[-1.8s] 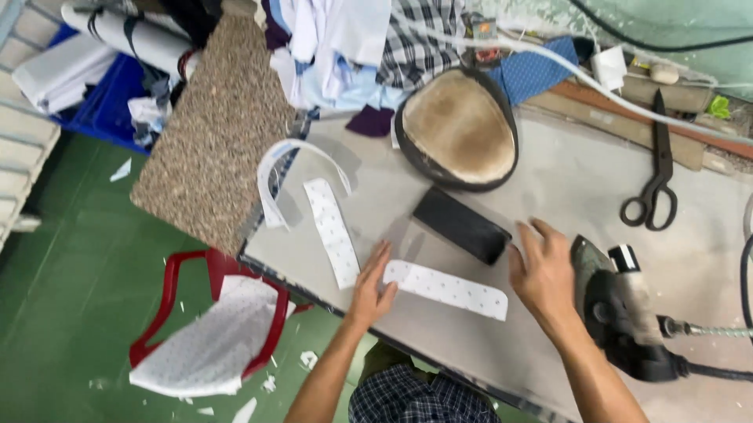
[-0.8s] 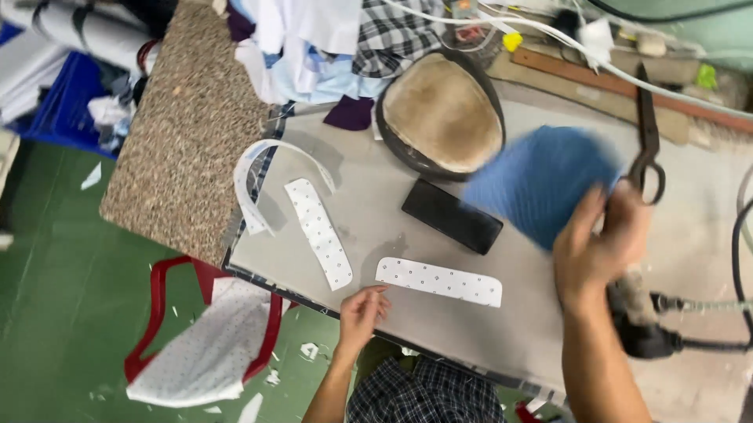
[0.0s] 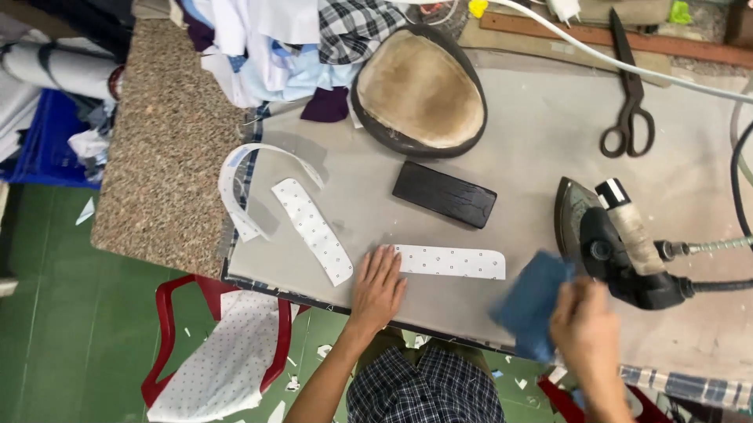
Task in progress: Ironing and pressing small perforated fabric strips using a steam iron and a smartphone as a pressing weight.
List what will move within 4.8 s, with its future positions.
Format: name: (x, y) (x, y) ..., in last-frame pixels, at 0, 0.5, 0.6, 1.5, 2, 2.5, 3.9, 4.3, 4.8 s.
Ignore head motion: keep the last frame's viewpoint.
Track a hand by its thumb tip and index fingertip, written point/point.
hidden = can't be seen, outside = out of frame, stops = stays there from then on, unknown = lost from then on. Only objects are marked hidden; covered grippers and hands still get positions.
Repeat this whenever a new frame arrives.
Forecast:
steam iron: (612, 247) (612, 247) (612, 247) (612, 247) (612, 247) (612, 247) (589, 262) (583, 266) (572, 243)
black phone-shaped pressing block: (444, 195) (444, 195) (444, 195) (444, 195) (444, 195) (444, 195) (467, 141) (455, 143) (455, 143)
blue dotted cloth: (535, 303) (509, 89) stops
white dotted fabric strip: (442, 261) (441, 258) (413, 236) (281, 228) stops
white dotted fabric strip: (313, 230) (313, 230) (313, 230) (335, 226) (405, 232) stops
left hand: (407, 280)/(400, 253) (414, 273)/(414, 273) (379, 268)/(383, 259) (373, 276)/(373, 262) outside outside/(557, 420) (461, 161)/(456, 117) (429, 269)/(416, 231) (442, 273)/(461, 258)
right hand: (564, 292)/(576, 283) (515, 273)/(540, 232) (530, 290)/(549, 253) (486, 320)/(494, 298) (513, 321)/(482, 377) (491, 343)/(503, 358) (578, 243)/(602, 241) (574, 257)/(595, 252) (573, 226)/(581, 220)

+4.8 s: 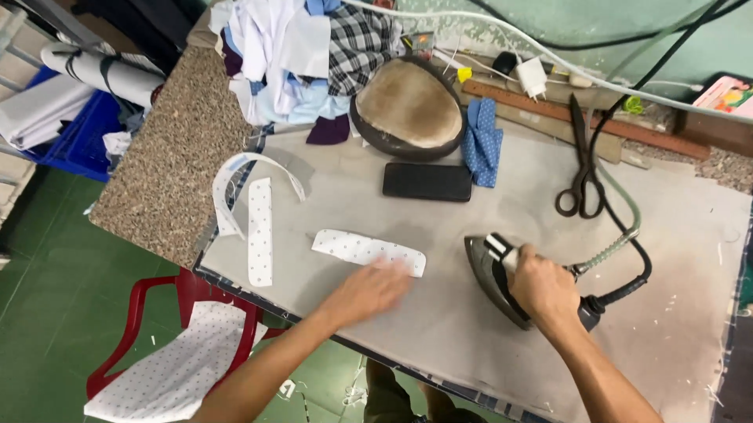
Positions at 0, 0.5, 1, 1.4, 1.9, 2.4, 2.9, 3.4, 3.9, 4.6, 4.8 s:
steam iron: (515, 282) (512, 307) (508, 314) (503, 318) (432, 297) (424, 292) (418, 289) (429, 297) (413, 281) (406, 278) (406, 278)
white dotted fabric strip: (369, 251) (373, 273) (373, 281) (372, 291) stops
left hand: (394, 293)/(411, 278) (429, 312)/(423, 263) (392, 307)/(418, 282) (387, 317)/(406, 307) (396, 320)/(405, 311) (397, 338)/(398, 314) (395, 338)/(396, 316) (383, 330)/(375, 288) (384, 327)/(374, 288) stops
right hand: (518, 266)/(527, 263) (498, 293)/(529, 295) (499, 303)/(525, 296) (500, 312)/(518, 293) (420, 294)/(439, 271) (411, 296)/(432, 283) (409, 298)/(422, 282) (414, 314)/(432, 294) (402, 289)/(419, 274) (398, 289)/(414, 272) (398, 288)/(414, 272)

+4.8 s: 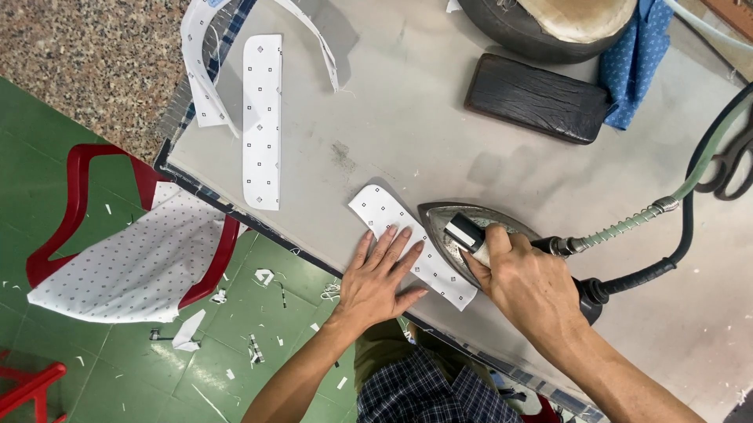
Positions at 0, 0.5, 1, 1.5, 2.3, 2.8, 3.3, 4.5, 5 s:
steam iron: (488, 250) (488, 247) (488, 250) (474, 239) (464, 231) (452, 218) (449, 217) (476, 216) (472, 220)
black phone-shaped pressing block: (537, 99) (537, 99) (537, 99) (537, 99) (537, 99) (537, 99) (537, 99) (548, 100) (443, 91)
left hand: (430, 290)/(425, 243) (429, 284)/(416, 237) (428, 284)/(416, 232) (427, 280)/(414, 231) (413, 259)/(393, 210) (411, 258)/(390, 211) (409, 237)/(373, 193) (499, 131)/(539, 89) (411, 133)/(438, 80)
right hand: (473, 261)/(496, 242) (474, 260)/(493, 238) (472, 265)/(495, 241) (457, 250)/(483, 233) (444, 242)/(475, 226) (437, 230)/(458, 211) (432, 228)/(453, 210) (501, 278)/(492, 234) (416, 221)/(439, 197)

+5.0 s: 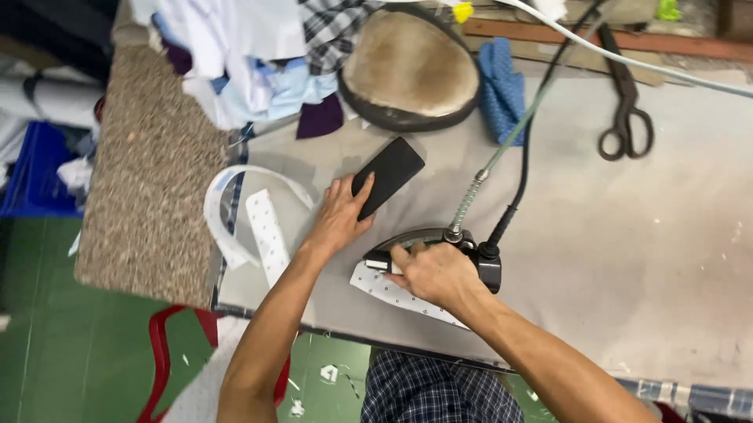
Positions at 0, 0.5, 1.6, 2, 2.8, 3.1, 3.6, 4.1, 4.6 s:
steam iron: (431, 261) (424, 268) (427, 276) (435, 282) (542, 294) (595, 275) (599, 274) (602, 275) (588, 321)
black phone-shaped pressing block: (382, 179) (314, 349) (315, 304) (329, 276) (405, 267) (448, 296) (387, 240) (349, 211) (349, 211)
white dotted fabric strip: (408, 298) (408, 298) (408, 298) (408, 298) (408, 298) (408, 298) (408, 298) (416, 297) (460, 270)
left hand: (372, 215)/(373, 175) (346, 365)/(327, 321) (315, 311)/(308, 300) (313, 282)/(332, 263) (414, 294)/(423, 262) (447, 318)/(468, 298) (393, 263)/(407, 237) (419, 329)/(426, 289) (491, 316)/(476, 265)
right hand: (390, 278)/(402, 254) (393, 284)/(405, 261) (393, 291)/(408, 274) (394, 294)/(413, 279) (512, 314)/(529, 291) (606, 284)/(634, 258) (597, 305)/(648, 268) (597, 253)/(624, 245) (575, 315)/(599, 300)

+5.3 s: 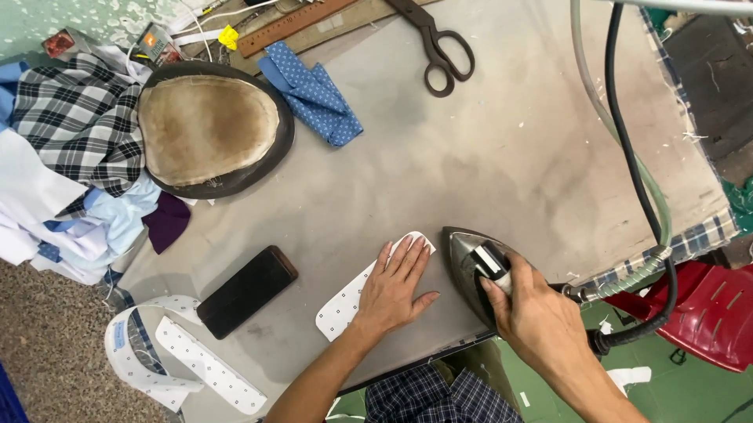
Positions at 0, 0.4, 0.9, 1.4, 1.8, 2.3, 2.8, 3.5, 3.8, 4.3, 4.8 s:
steam iron: (494, 280) (483, 277) (476, 264) (462, 244) (438, 228) (435, 236) (421, 241) (415, 245) (399, 254) (386, 277) (395, 266)
white dotted fabric strip: (374, 286) (372, 285) (369, 287) (365, 286) (366, 288) (369, 290) (365, 298) (365, 303) (360, 311) (357, 322) (360, 319)
left hand: (440, 293)/(429, 247) (436, 288)/(425, 249) (437, 275)/(412, 245) (441, 274)/(412, 240) (440, 270)/(414, 250) (454, 272)/(419, 254) (447, 275)/(420, 264) (379, 321)/(338, 318) (378, 321)/(337, 320) (373, 327)/(330, 331) (374, 326)/(329, 336)
right hand: (486, 284)/(508, 257) (461, 280)/(491, 263) (458, 272)/(481, 255) (443, 243)/(471, 228) (420, 233)/(438, 199) (450, 253)/(434, 200) (402, 254)/(413, 222) (402, 264)/(404, 225) (384, 263)/(388, 232) (373, 297)/(374, 264) (377, 293)/(378, 261)

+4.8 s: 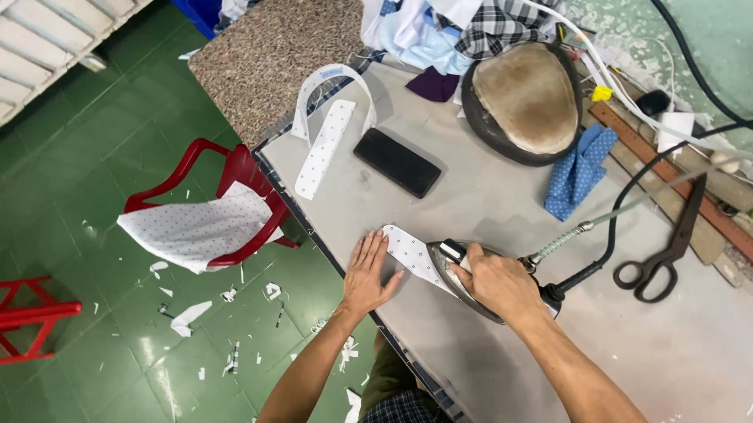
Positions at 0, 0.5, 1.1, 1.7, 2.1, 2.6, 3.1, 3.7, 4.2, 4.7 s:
steam iron: (480, 278) (487, 276) (479, 298) (575, 376) (573, 377) (553, 371) (555, 371) (551, 376) (550, 374) (526, 360)
black phone-shaped pressing block: (397, 162) (397, 162) (439, 198) (466, 286) (466, 286) (422, 135) stops
white dotted fabric strip: (421, 260) (426, 251) (426, 251) (426, 251) (426, 251) (450, 267) (441, 266) (461, 222) (445, 245) (425, 253)
left hand: (403, 272)/(388, 238) (402, 205)/(399, 165) (429, 218)/(447, 186) (446, 295)/(482, 288) (447, 293)/(482, 288) (428, 235)/(435, 225) (432, 269)/(437, 250) (436, 218)/(437, 218) (436, 294)/(444, 273) (408, 285)/(425, 257)
right hand: (455, 269)/(476, 263) (456, 266)/(476, 263) (442, 284)/(464, 285) (539, 405)/(599, 406) (560, 370)/(625, 377) (549, 354)/(580, 362) (549, 355)/(585, 364) (547, 354)/(583, 367) (546, 353)/(585, 364) (517, 345)/(552, 349)

